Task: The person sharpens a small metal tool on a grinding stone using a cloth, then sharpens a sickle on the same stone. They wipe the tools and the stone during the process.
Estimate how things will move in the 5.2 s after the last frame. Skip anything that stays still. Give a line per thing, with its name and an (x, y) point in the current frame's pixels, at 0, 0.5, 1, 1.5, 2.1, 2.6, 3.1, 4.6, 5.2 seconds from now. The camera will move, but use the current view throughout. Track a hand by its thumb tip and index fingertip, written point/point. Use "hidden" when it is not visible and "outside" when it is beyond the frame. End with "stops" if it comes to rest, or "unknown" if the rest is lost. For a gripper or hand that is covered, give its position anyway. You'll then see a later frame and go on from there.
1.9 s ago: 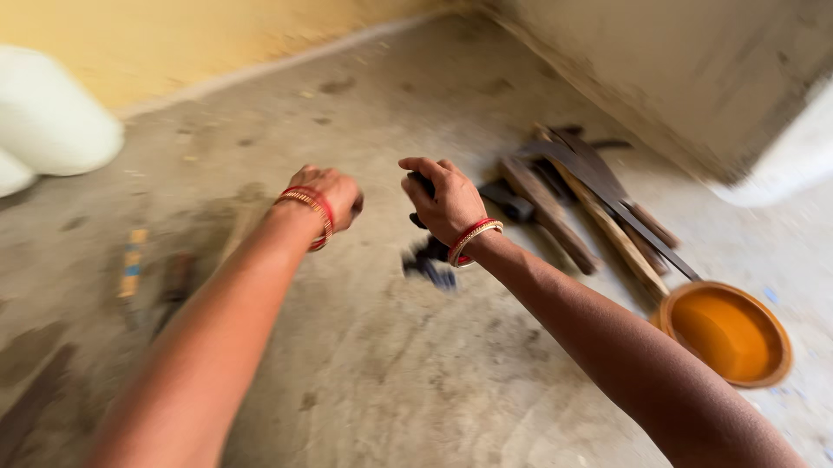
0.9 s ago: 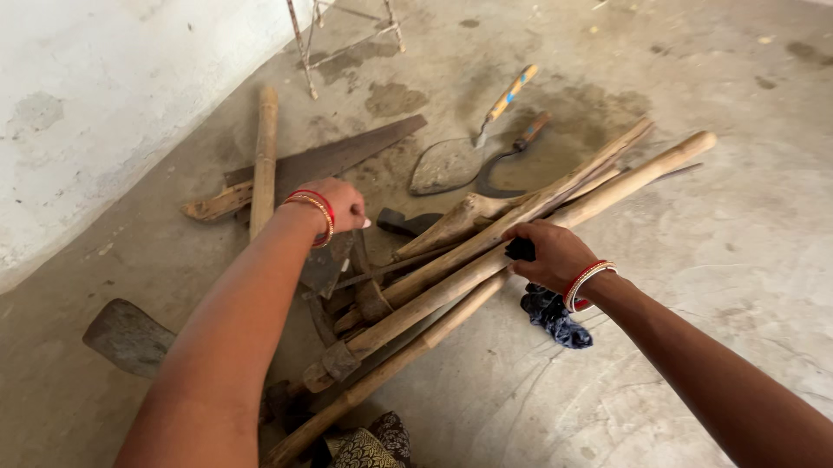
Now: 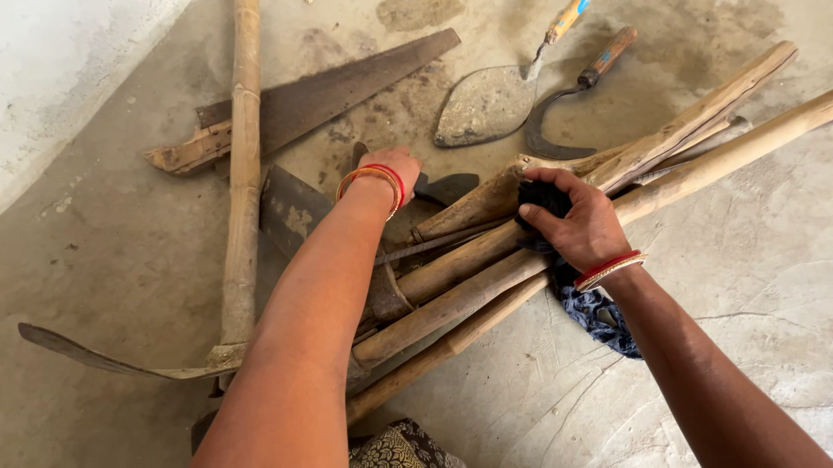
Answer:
small grey metal axe head: (440, 189) (449, 198) (464, 140) outside (760, 408) (777, 404) (780, 414) (783, 390) (746, 390)
dark blue-black cloth rag: (583, 296) (596, 309) (680, 363) outside outside outside outside outside outside
left hand: (396, 197)/(408, 176) (410, 211)/(413, 180) (422, 165)/(405, 124) (783, 303)/(743, 273) (730, 413)/(716, 387) (746, 405)/(728, 367) (758, 377)/(746, 357) (740, 391)/(755, 372) (744, 414)/(757, 380)
right hand: (521, 211)/(524, 179) (556, 231)/(558, 199) (689, 311)/(680, 266) outside outside (821, 451)/outside outside (797, 411)/(801, 402) (804, 390)/(807, 385)

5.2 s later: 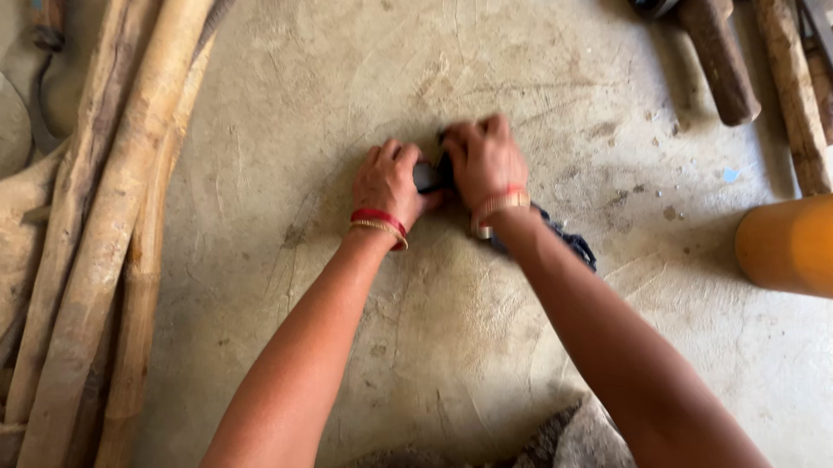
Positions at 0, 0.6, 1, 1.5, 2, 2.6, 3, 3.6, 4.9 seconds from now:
small grey metal axe head: (428, 175) (434, 173) (450, 167) (453, 165) (455, 165) (455, 163) (454, 167) (460, 168) (453, 162)
dark blue-black cloth rag: (560, 237) (545, 232) (489, 226) (502, 239) (515, 244) (521, 250) (521, 261) (529, 236) (515, 248)
left hand: (436, 197)/(419, 164) (443, 191)/(421, 164) (447, 187)/(424, 166) (449, 187)/(426, 165) (451, 187)/(424, 167) stops
right hand: (449, 142)/(454, 134) (465, 137)/(472, 131) (481, 161)/(486, 153) (485, 165)/(489, 157) (493, 168)/(495, 156) (494, 165)/(497, 155) (487, 166)/(490, 159) (489, 111)/(493, 103) (474, 139)/(483, 134)

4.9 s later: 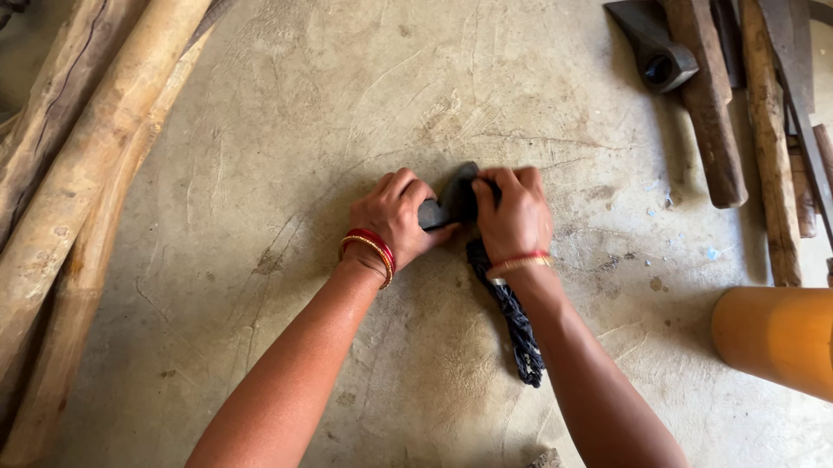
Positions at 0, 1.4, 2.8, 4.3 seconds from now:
small grey metal axe head: (452, 200) (460, 176) (439, 207) (453, 194)
dark blue-black cloth rag: (508, 299) (521, 291) (462, 269) (511, 279)
left hand: (453, 225)/(426, 199) (419, 218)/(412, 198) (428, 234)/(415, 199) (435, 227)/(413, 202)
right hand: (478, 181)/(487, 177) (415, 214)/(421, 198) (456, 202)/(462, 188) (492, 171)/(497, 160)

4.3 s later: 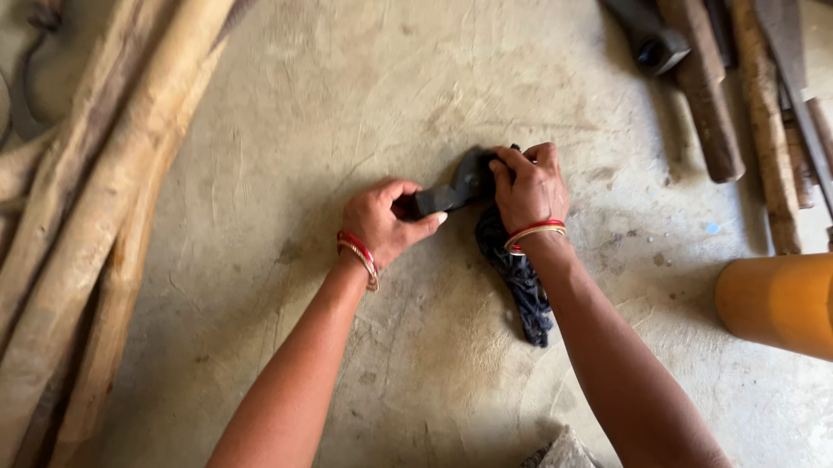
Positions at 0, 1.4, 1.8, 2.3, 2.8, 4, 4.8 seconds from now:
small grey metal axe head: (457, 187) (442, 183) (460, 201) (457, 205) (458, 185) (456, 184) (440, 227)
dark blue-black cloth rag: (515, 266) (521, 241) (523, 243) (497, 272) (532, 274) (534, 280) (494, 267)
left hand: (441, 219)/(419, 198) (398, 218)/(408, 209) (440, 270)/(443, 223) (444, 259)/(421, 227) (430, 258)/(423, 234) (439, 251)/(425, 232) (440, 266)/(417, 234)
right hand: (493, 165)/(496, 154) (571, 176)/(557, 172) (576, 177)/(557, 173) (503, 222)/(498, 210) (441, 215)/(452, 209) (440, 222)/(448, 210) (462, 165)/(473, 161)

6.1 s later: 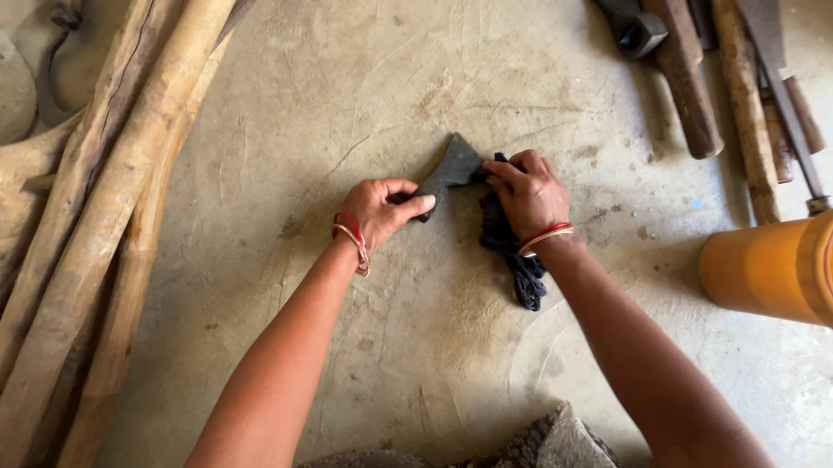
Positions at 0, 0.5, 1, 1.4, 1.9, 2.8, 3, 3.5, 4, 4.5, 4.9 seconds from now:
small grey metal axe head: (450, 170) (451, 174) (441, 182) (439, 183) (440, 185) (447, 167) (444, 182) (453, 174) (450, 176) (443, 179) (440, 183)
dark blue-black cloth rag: (510, 244) (495, 250) (497, 237) (496, 245) (498, 245) (479, 247) (499, 239) (565, 229) (601, 255) (585, 234) (571, 232)
right hand: (491, 179)/(487, 164) (483, 167)/(489, 161) (459, 133)/(463, 127) (463, 155)/(463, 148) (455, 152)/(458, 145) (452, 179)/(458, 168) (463, 134)/(470, 126) (628, 185)/(617, 163) (590, 195)/(594, 196) (475, 176)/(476, 168) (456, 181)/(460, 164)

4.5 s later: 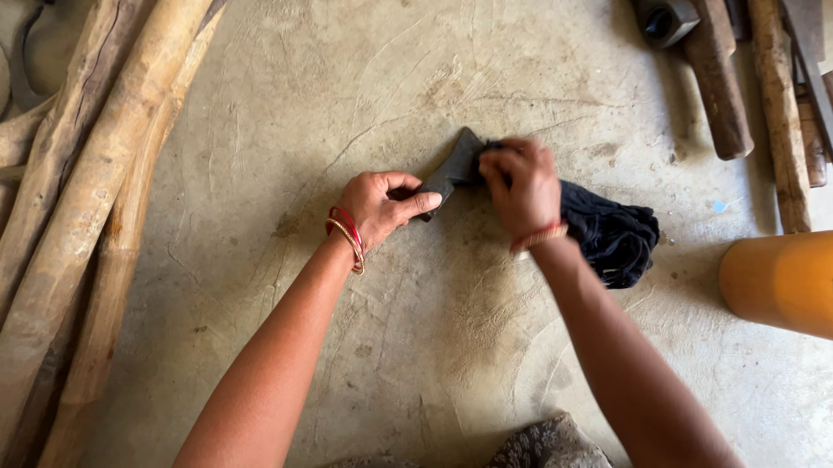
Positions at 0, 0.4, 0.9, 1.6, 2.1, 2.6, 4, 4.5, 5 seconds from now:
dark blue-black cloth rag: (601, 231) (587, 230) (585, 228) (592, 219) (594, 222) (593, 224) (600, 221) (603, 223) (603, 230)
right hand: (484, 165)/(486, 157) (464, 171)/(470, 153) (456, 167)/(456, 159) (469, 131)/(479, 132) (475, 132)/(482, 134) (476, 136)/(477, 131) (484, 137)/(487, 133) (486, 145)/(490, 142) (488, 149)/(489, 146)

